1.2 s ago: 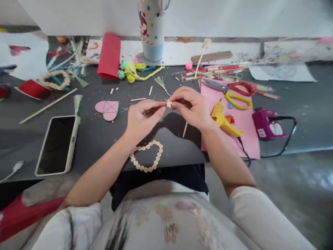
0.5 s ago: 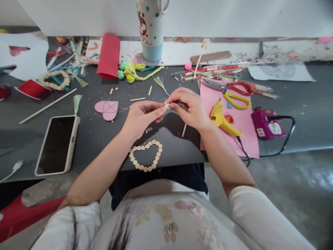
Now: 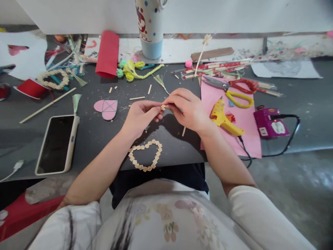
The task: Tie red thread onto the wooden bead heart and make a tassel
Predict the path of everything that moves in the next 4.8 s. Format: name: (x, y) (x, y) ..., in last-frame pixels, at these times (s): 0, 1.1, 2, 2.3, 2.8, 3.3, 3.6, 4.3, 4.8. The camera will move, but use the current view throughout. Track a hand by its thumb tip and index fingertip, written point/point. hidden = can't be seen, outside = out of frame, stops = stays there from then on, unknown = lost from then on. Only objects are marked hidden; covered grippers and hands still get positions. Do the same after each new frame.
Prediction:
left hand: (163, 108)/(165, 108) (165, 107)/(163, 110) stops

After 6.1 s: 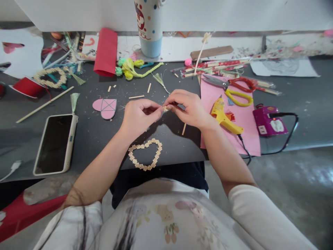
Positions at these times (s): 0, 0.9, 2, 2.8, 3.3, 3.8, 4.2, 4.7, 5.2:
small wooden stick-piece cluster: (165, 108) (164, 107) (165, 109) (165, 109) (165, 108) (165, 111) (165, 109) (171, 98) (165, 98)
left hand: (163, 110)/(162, 112) (160, 108)/(160, 108) (158, 112)/(160, 113) (156, 109)/(160, 111) (159, 111)/(161, 111) (158, 112)/(158, 115) (150, 109)/(152, 110) (156, 107)/(154, 111) (170, 109)/(165, 103)
right hand: (168, 107)/(165, 109) (168, 105)/(166, 108) (168, 108)/(165, 110) (168, 106)/(166, 109) (168, 107)/(166, 109) (168, 109)/(166, 111) (167, 107)/(166, 110) (170, 96)/(169, 98) (165, 97)/(164, 99)

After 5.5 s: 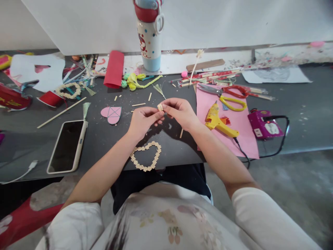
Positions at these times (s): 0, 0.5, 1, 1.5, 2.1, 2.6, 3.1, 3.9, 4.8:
yellow hot glue gun: (218, 122) (218, 122) (218, 122) (218, 122) (218, 122) (216, 120) (215, 120) (224, 115) (201, 123)
left hand: (166, 112)/(163, 115) (159, 108)/(158, 109) (156, 108)/(153, 115) (161, 109)/(162, 109) (158, 107)/(157, 109) (161, 110)/(160, 113) (161, 111)/(161, 113) (160, 108)/(160, 111) (164, 113)/(164, 115)
right hand: (161, 106)/(159, 109) (162, 104)/(161, 105) (163, 105)/(161, 106) (163, 106)/(160, 108) (165, 104)/(160, 105) (215, 122)/(218, 117) (217, 127)/(222, 123) (217, 126)/(211, 126) (200, 133)/(190, 135)

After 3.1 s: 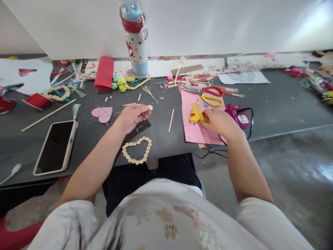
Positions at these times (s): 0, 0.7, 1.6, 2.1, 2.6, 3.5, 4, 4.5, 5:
yellow hot glue gun: (198, 115) (199, 107) (180, 113) (181, 113) (180, 113) (180, 113) (179, 112) (182, 113) (184, 113)
right hand: (200, 121)/(204, 118) (196, 116)/(193, 118) (182, 124)/(175, 128) (183, 124)/(179, 131) (184, 124)/(180, 131) (185, 124)/(180, 131) (185, 125)/(178, 129) unknown

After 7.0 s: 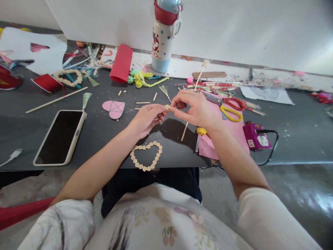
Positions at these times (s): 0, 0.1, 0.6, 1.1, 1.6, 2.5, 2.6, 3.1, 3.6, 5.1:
small wooden stick-piece cluster: (168, 107) (168, 107) (170, 111) (171, 110) (170, 108) (170, 111) (170, 112) (170, 110) (170, 111) (171, 113)
left hand: (168, 107)/(167, 113) (168, 108)/(167, 113) (171, 111)/(167, 114) (172, 110)/(170, 113) (170, 112)/(171, 108) (167, 114)/(171, 114) (167, 114)/(171, 114) (171, 112)/(170, 117) (172, 112)/(170, 117) (168, 116)/(173, 113)

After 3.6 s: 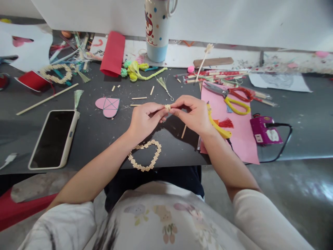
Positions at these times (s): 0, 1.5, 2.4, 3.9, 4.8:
left hand: (169, 109)/(168, 114) (166, 113)/(171, 109) (168, 104)/(172, 112) (172, 111)/(168, 106) (171, 113)/(168, 107)

